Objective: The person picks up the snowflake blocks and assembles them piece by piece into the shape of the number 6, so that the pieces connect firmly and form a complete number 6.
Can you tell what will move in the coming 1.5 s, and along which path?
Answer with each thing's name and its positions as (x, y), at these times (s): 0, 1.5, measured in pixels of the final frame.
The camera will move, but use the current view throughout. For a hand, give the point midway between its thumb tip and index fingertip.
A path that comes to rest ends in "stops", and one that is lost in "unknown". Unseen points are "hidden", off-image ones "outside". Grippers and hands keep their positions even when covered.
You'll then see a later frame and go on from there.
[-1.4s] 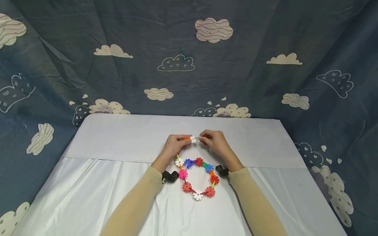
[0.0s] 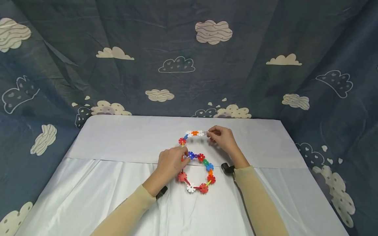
left hand: (194, 157) (183, 158)
right hand: (212, 133) (208, 163)

